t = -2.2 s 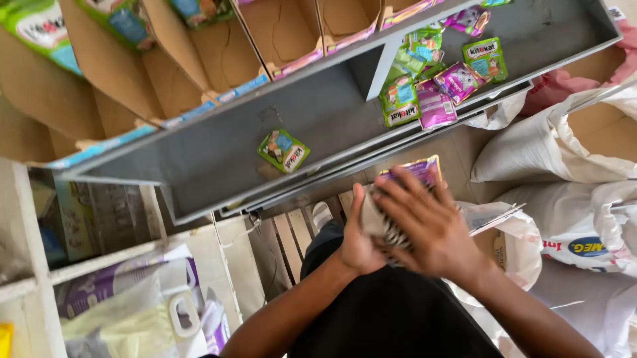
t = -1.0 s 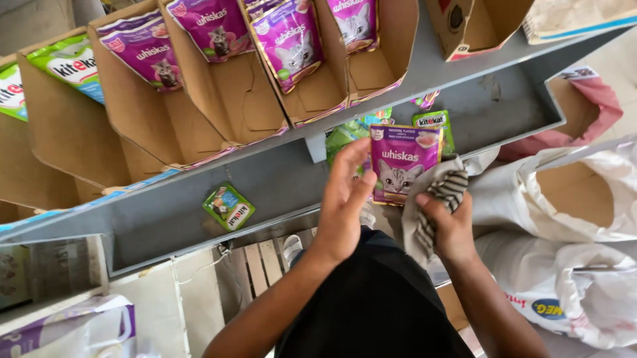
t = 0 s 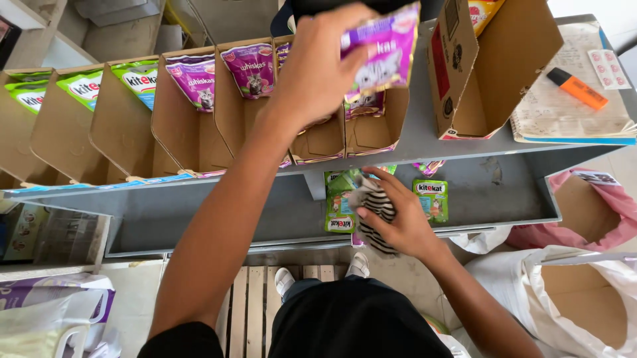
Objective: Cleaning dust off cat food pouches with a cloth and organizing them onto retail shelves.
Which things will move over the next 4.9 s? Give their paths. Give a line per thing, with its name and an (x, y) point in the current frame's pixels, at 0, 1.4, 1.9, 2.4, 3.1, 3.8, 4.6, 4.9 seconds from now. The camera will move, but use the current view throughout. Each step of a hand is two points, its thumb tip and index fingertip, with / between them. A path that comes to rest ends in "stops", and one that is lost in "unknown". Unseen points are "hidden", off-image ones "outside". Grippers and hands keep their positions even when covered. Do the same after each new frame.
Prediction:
grey striped cloth: (374, 211) (368, 194) (373, 195) (358, 186) (361, 189) (365, 191) (347, 181) (340, 196)
purple Whiskas pouch: (379, 55) (364, 90) (365, 90) (363, 91) (363, 91) (359, 88) (367, 74) (367, 74)
left hand: (363, 53)/(375, 26) (386, 133)/(380, 122) (391, 140)/(385, 131) (320, 135)/(318, 131) (396, 151)/(389, 142) (384, 125)/(374, 110) (329, 192)/(327, 197) (233, 244)/(236, 243)
right hand: (361, 213)/(360, 182) (356, 203)/(368, 183) (360, 202)/(374, 189) (352, 198)/(354, 151) (364, 206)/(369, 189) (351, 203)/(364, 171) (343, 198)/(341, 156) (337, 196)/(331, 158)

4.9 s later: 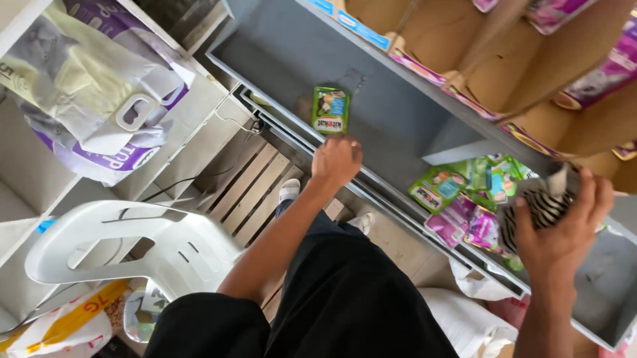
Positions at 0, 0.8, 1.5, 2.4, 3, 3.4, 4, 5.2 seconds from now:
grey striped cloth: (538, 209) (356, 238) (147, 159) (82, 201) (114, 128) (186, 98) (221, 61) (172, 57)
green Kitekat pouch: (330, 110) (341, 114) (80, 197) (133, 221) (161, 110) (198, 114) (222, 62) (205, 80)
left hand: (352, 147)/(350, 147) (332, 112)/(333, 93) (68, 223)/(63, 200) (106, 212)/(107, 184) (117, 112)/(158, 111) (166, 92)/(212, 90) (202, 22)/(239, 56) (182, 44)/(217, 87)
right hand: (523, 202)/(585, 172) (380, 221)/(360, 209) (124, 137)/(124, 133) (95, 217)/(63, 182) (102, 170)/(92, 124) (173, 116)/(178, 72) (206, 59)/(242, 36) (155, 56)/(195, 44)

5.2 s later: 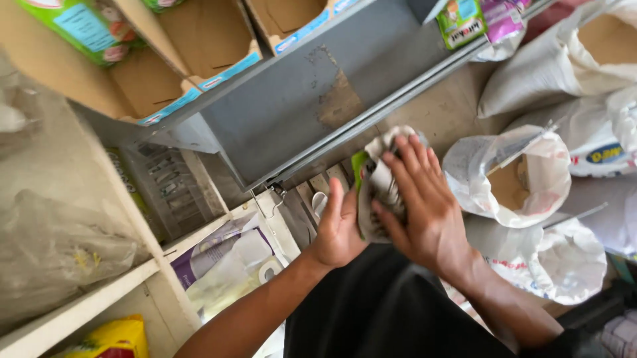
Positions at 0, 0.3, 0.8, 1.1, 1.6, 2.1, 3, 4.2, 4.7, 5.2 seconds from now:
grey striped cloth: (386, 184) (371, 185) (380, 179) (392, 181) (394, 186) (377, 207) (390, 192) (369, 206) (376, 215) (384, 198)
green Kitekat pouch: (362, 179) (353, 182) (355, 174) (359, 175) (366, 180) (392, 164) (367, 172) (394, 163) (378, 169) (372, 167)
left hand: (332, 184)/(389, 165) (330, 185)/(385, 169) (325, 173)/(383, 150) (326, 175)/(386, 157) (336, 183)/(394, 163) (338, 185)/(391, 169) (321, 177)/(385, 159) (329, 178)/(387, 166) (326, 186)/(382, 179) (331, 176)/(386, 161)
right hand: (371, 203)/(385, 154) (357, 206)/(365, 157) (372, 200)/(379, 149) (382, 210)/(392, 159) (388, 206)/(396, 154) (375, 236)/(368, 184) (380, 225)/(385, 173) (366, 247)/(352, 195) (366, 258)/(362, 204) (381, 230)/(383, 180)

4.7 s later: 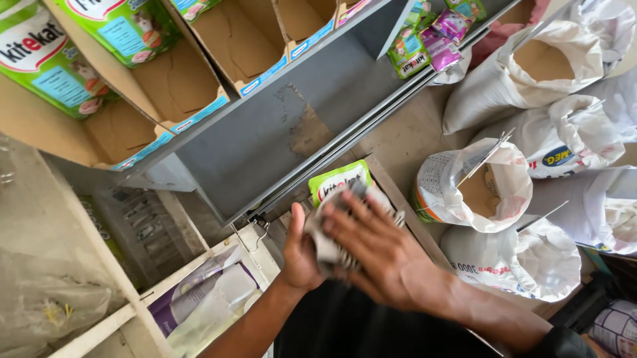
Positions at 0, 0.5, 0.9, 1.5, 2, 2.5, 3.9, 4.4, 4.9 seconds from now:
grey striped cloth: (340, 231) (347, 215) (346, 224) (346, 236) (350, 225) (371, 212) (614, 281) outside (630, 273)
green Kitekat pouch: (340, 189) (335, 188) (338, 185) (337, 187) (342, 191) (348, 201) outside outside outside
left hand: (294, 210)/(345, 198) (297, 200)/(347, 181) (323, 200)/(344, 187) (320, 197)/(349, 176) (309, 203)/(354, 187) (313, 203)/(370, 187) (592, 219)/outside (610, 220)/outside (618, 217)/outside
right hand: (336, 273)/(326, 222) (348, 245)/(343, 198) (342, 266)/(336, 216) (346, 280)/(334, 229) (351, 255)/(347, 206) (362, 246)/(362, 199) (561, 302)/(632, 268) (607, 286)/outside (588, 288)/outside

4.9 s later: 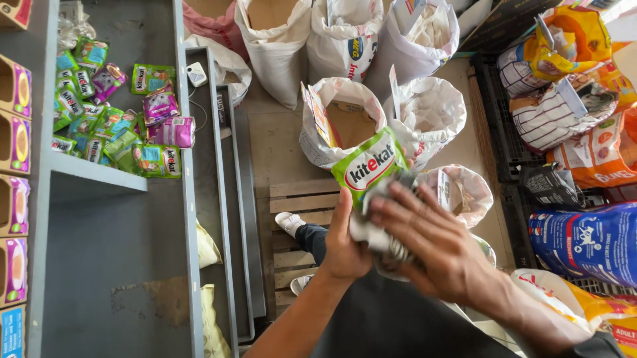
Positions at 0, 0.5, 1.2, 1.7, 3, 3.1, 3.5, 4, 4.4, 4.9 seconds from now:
grey striped cloth: (386, 227) (381, 235) (234, 345) outside outside outside outside outside outside outside
green Kitekat pouch: (372, 174) (353, 178) (168, 341) outside outside outside outside outside outside outside
left hand: (343, 192)/(382, 172) (329, 188)/(368, 152) outside/(151, 309) outside outside outside outside outside outside outside
right hand: (382, 264)/(375, 216) (382, 286)/(359, 242) outside outside outside outside outside outside outside outside

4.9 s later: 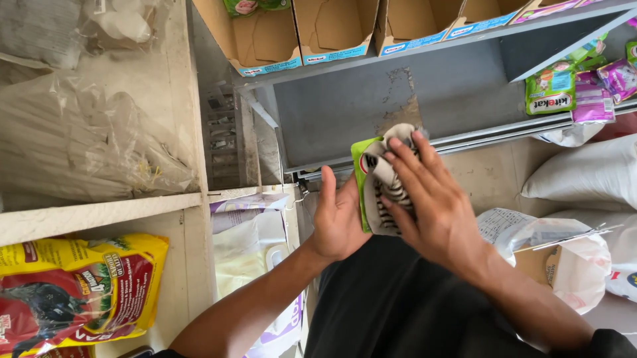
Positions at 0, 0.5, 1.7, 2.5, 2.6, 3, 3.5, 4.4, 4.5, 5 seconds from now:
grey striped cloth: (391, 182) (380, 194) (379, 197) (389, 199) (381, 203) (392, 188) (381, 218) (394, 181) (382, 205) (391, 194)
green Kitekat pouch: (366, 174) (388, 155) (388, 157) (394, 162) (395, 163) (373, 166) (364, 159) (372, 182) (400, 162) (372, 160)
left hand: (324, 168)/(395, 154) (329, 171)/(386, 162) (328, 176)/(383, 169) (338, 179)/(393, 167) (339, 184)/(391, 178) (319, 171)/(381, 154) (326, 163)/(365, 145) (328, 166)/(397, 162) (335, 171)/(393, 172) (332, 172)/(375, 138)
right hand: (386, 200)/(388, 154) (377, 224)/(367, 176) (384, 226)/(374, 177) (379, 239)/(380, 187) (382, 235)/(373, 186) (387, 211)/(395, 160) (385, 255)/(364, 218) (386, 214)/(392, 168) (374, 241)/(368, 202) (363, 223)/(391, 138)

